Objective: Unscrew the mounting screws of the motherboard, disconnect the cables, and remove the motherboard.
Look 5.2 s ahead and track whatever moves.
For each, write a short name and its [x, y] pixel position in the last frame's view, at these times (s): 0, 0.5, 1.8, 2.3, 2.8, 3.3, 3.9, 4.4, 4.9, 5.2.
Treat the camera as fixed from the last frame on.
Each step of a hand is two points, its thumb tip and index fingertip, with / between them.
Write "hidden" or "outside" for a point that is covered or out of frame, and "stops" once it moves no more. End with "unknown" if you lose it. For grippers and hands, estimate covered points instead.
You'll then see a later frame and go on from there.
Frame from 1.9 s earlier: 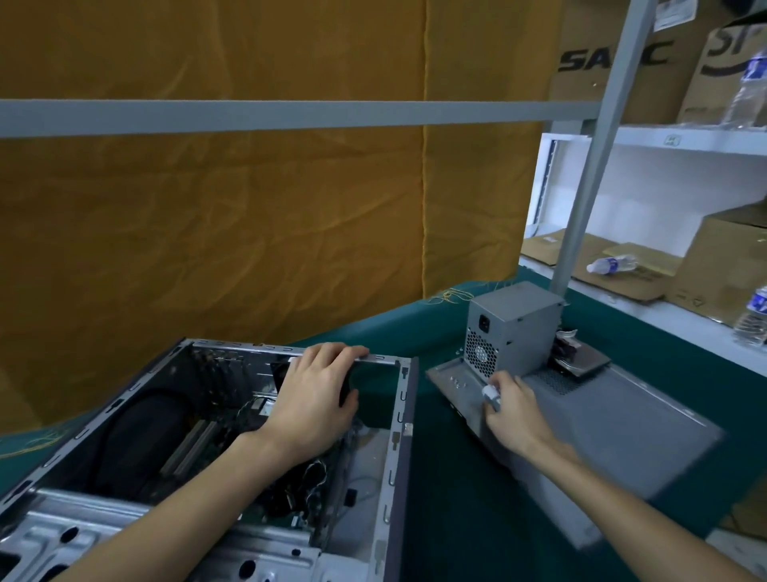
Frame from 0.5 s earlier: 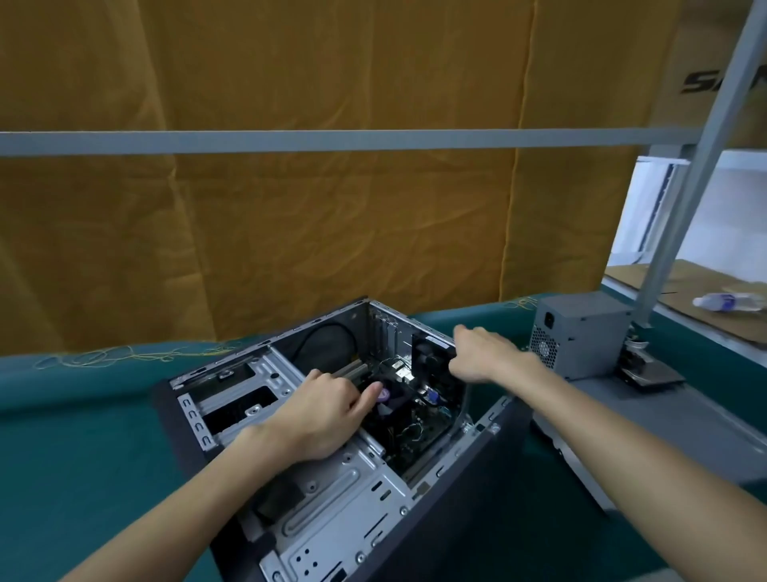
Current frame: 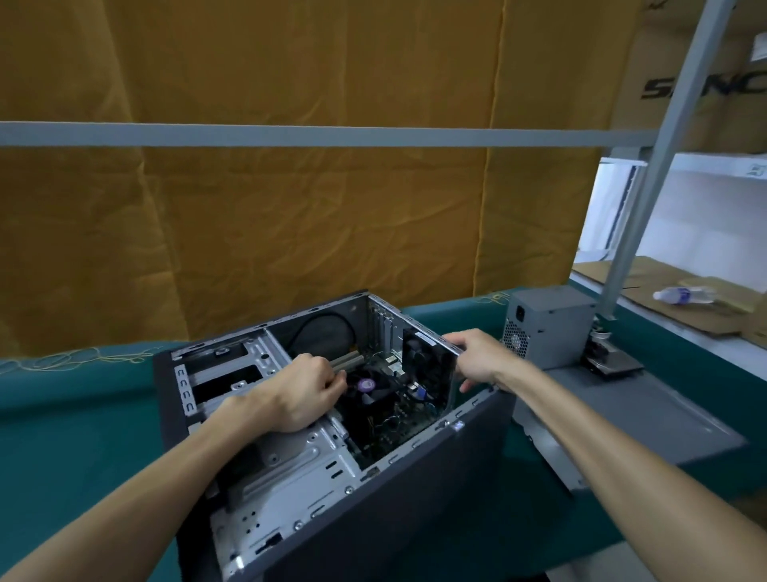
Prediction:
open desktop computer case: [330, 426] [332, 418] [322, 407] stops
left hand: [347, 366]/[312, 393] [349, 355]/[309, 380] [400, 413]/[386, 388] [400, 412]/[386, 390] [401, 412]/[382, 391] [400, 412]/[383, 389] [400, 412]/[380, 391] stops
right hand: [468, 365]/[432, 341] [404, 326]/[425, 323] [402, 374]/[415, 367] [414, 384]/[417, 374] [414, 378]/[417, 377] [413, 383]/[417, 376] [417, 383]/[417, 377] [413, 379]/[415, 374] [414, 381]/[417, 375] [414, 383]/[420, 377]

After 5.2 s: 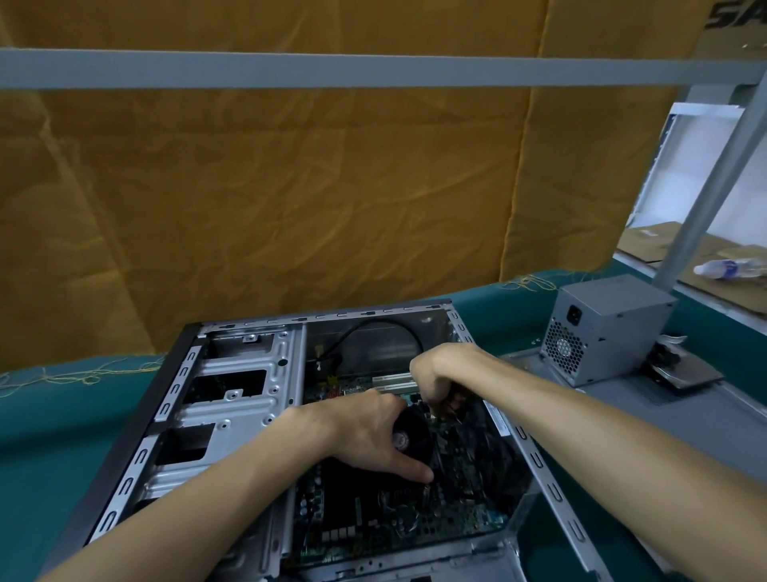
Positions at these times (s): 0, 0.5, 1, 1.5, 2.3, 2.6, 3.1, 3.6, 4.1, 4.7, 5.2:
open desktop computer case: [324, 456] [324, 456] [324, 456] [324, 456] [324, 456] [324, 456] [336, 471] [330, 483] [309, 467] [314, 450] [317, 436]
left hand: [432, 473]/[397, 433] [432, 469]/[399, 431] [432, 469]/[414, 415] [430, 471]/[395, 431] [431, 472]/[395, 433] [432, 473]/[396, 434] [351, 400]/[351, 361] [307, 412]/[336, 388] [297, 387]/[341, 394] [363, 367]/[384, 367] [390, 371]/[379, 374]
right hand: [441, 411]/[451, 406] [436, 399]/[445, 404] [430, 401]/[441, 413] [431, 402]/[442, 413] [437, 402]/[446, 414] [429, 394]/[437, 407] [417, 339]/[413, 324] [474, 362]/[466, 309] [432, 344]/[443, 329] [439, 338]/[470, 347] [403, 310]/[434, 345]

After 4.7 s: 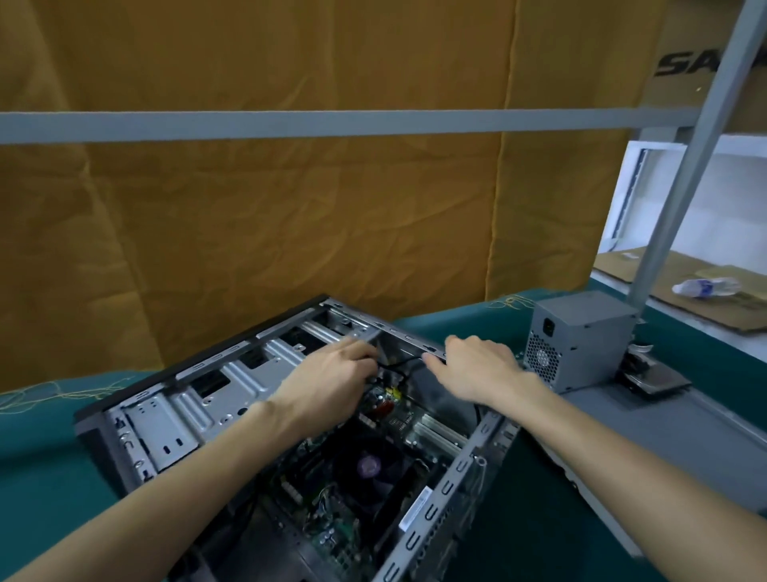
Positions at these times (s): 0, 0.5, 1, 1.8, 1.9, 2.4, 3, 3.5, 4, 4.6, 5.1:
open desktop computer case: [312, 450] [315, 439] [312, 434] [310, 433] [310, 436] [309, 435] [309, 437] [309, 442] stops
black cable with white label: [246, 516] hidden hidden hidden hidden hidden hidden [354, 382] [297, 422] [317, 400] [254, 389]
left hand: [355, 373]/[375, 373] [383, 382]/[373, 386] [381, 376]/[376, 386] [378, 376]/[375, 392] [376, 375]/[375, 387] [381, 374]/[380, 384] [381, 372]/[380, 377] [376, 369]/[374, 378] [374, 339]/[377, 349] [342, 343]/[342, 369] [257, 279]/[261, 303]
right hand: [424, 347]/[453, 356] [392, 323]/[421, 355] [394, 326]/[423, 356] [394, 328]/[420, 352] [395, 328]/[421, 351] [395, 328]/[421, 351] [395, 328]/[422, 349] [395, 328]/[423, 354] [379, 321]/[381, 337] [457, 285]/[443, 295] [385, 335]/[399, 335]

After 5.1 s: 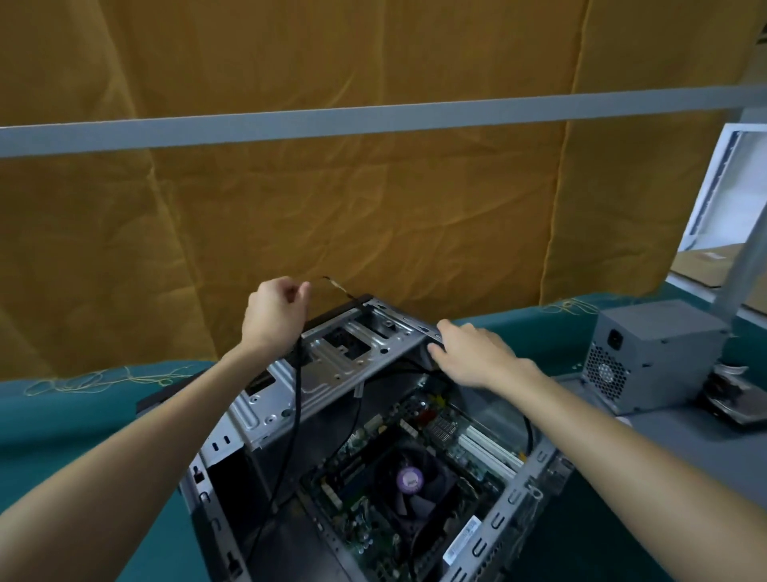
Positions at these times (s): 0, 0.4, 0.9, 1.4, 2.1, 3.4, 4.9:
black cable with white label: [297, 390] [285, 391] [274, 399] stops
black cable with yellow connector: [407, 367] [407, 367] [407, 367] [432, 384] stops
left hand: [302, 279]/[306, 303] [306, 297]/[305, 313] [410, 356]/[420, 359] [444, 398]/[441, 392] [446, 391]/[446, 396] stops
right hand: [430, 340]/[445, 341] [448, 342]/[451, 341] [441, 334]/[472, 359] [446, 331]/[475, 356] [440, 335]/[465, 358] stops

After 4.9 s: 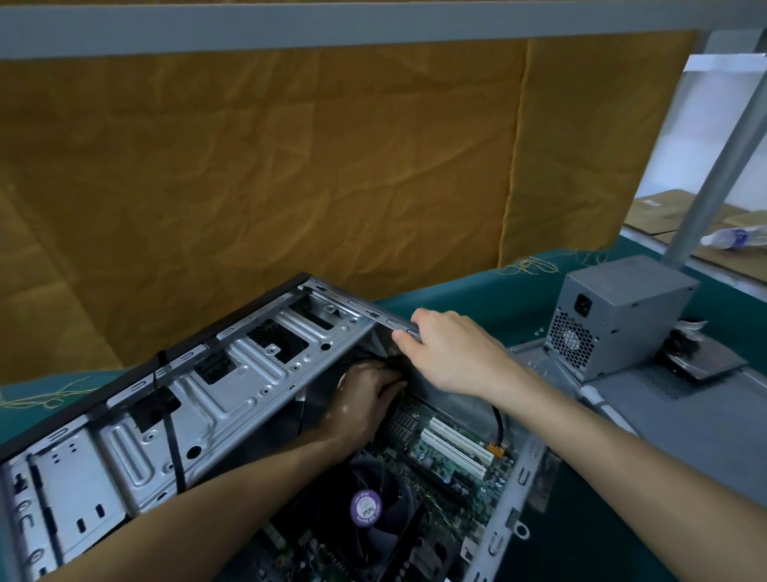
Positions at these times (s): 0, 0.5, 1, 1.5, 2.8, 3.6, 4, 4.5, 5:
open desktop computer case: [291, 462] [291, 462] [290, 462] [290, 463] [292, 462] [284, 479] [285, 458] [289, 455] [275, 441]
black cable with yellow connector: [386, 374] [385, 371] [384, 370] [385, 372] [390, 382] [380, 333] [377, 317] [359, 310] [284, 301]
left hand: [404, 378]/[404, 384] [404, 376]/[404, 382] [404, 375]/[406, 379] [405, 380]/[404, 385] [411, 385]/[410, 387] [361, 338]/[382, 360] [369, 324]/[376, 306] [340, 331]/[364, 298] [272, 324]/[285, 291]
right hand: [395, 327]/[426, 345] [395, 327]/[424, 346] [394, 326]/[424, 344] [394, 327]/[424, 344] [396, 325]/[427, 344] [396, 328]/[382, 331] [402, 298]/[403, 297] [416, 359]/[433, 350] [378, 327]/[398, 316]

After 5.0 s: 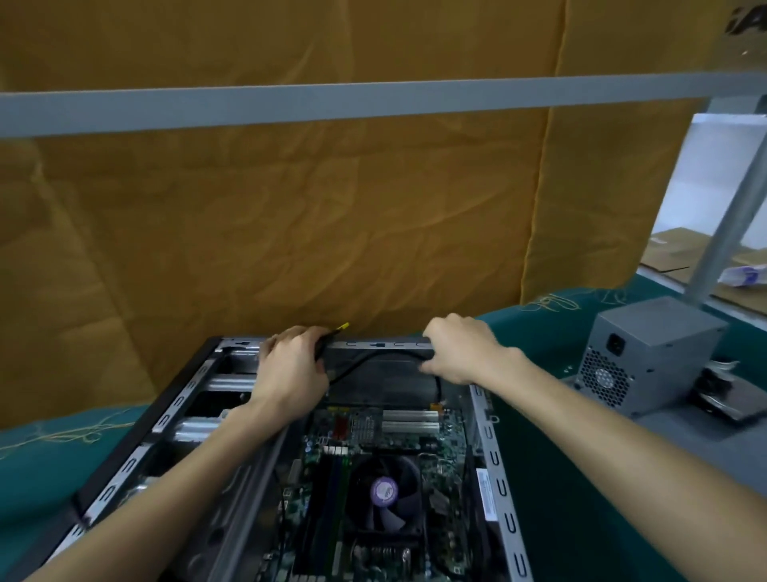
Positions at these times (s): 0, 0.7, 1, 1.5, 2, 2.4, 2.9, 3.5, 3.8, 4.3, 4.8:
open desktop computer case: [318, 480] [335, 508] [340, 507] [339, 502] [338, 504] [339, 498] [336, 500] [348, 513] stops
green motherboard with CPU fan: [374, 498] [374, 498] [374, 498] [374, 498] [374, 498] [374, 498] [374, 498] [374, 498] [374, 498] [374, 498] [404, 546]
black cable with yellow connector: [326, 338] [326, 357] stops
left hand: [316, 361]/[327, 328] [414, 411]/[423, 411] [439, 399]/[469, 393] [433, 409]/[428, 399] [423, 397]/[433, 388] [417, 395]/[429, 397] [434, 404]/[432, 398] [388, 440]/[414, 420] [409, 448]/[415, 428] [440, 457]/[425, 440] [431, 574]/[430, 454]
right hand: [415, 364]/[436, 353] [455, 360]/[448, 337] [458, 355]/[450, 345] [451, 355]/[450, 344] [449, 357]/[450, 347] [451, 357]/[450, 347] [448, 354]/[449, 344] [435, 382]/[430, 396] [449, 402]/[449, 410] [444, 401]/[446, 415] [461, 352]/[453, 356]

